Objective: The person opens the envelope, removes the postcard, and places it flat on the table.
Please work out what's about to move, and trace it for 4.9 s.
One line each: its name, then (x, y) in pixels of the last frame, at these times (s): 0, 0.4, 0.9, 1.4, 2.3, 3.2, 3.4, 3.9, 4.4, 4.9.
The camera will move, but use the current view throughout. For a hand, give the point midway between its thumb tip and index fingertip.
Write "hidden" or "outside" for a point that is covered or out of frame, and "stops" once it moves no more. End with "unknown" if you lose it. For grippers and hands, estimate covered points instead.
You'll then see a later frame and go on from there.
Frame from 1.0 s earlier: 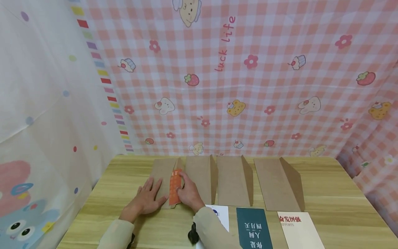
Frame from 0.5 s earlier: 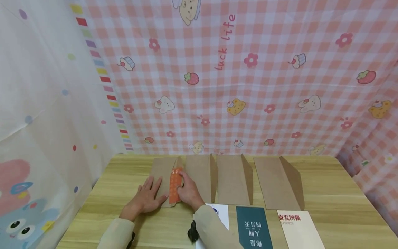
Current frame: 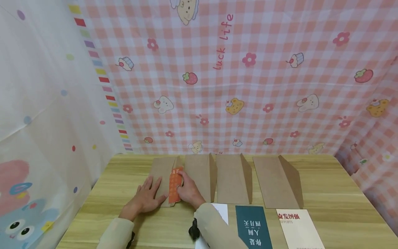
orange postcard: (175, 185) (175, 185) (176, 185) (177, 185) (178, 186) (179, 186) (180, 186) (181, 186) stops
right hand: (178, 176) (179, 176) (181, 176) (182, 177) (183, 178) (185, 179) (186, 179) (187, 179) stops

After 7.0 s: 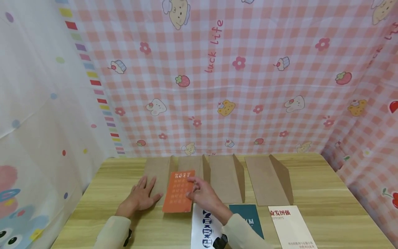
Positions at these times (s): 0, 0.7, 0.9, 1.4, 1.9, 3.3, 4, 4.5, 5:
orange postcard: (179, 192) (176, 203) (175, 206) (176, 212) (175, 220) (172, 227) stops
right hand: (186, 183) (182, 194) (182, 197) (181, 203) (179, 210) (179, 219) stops

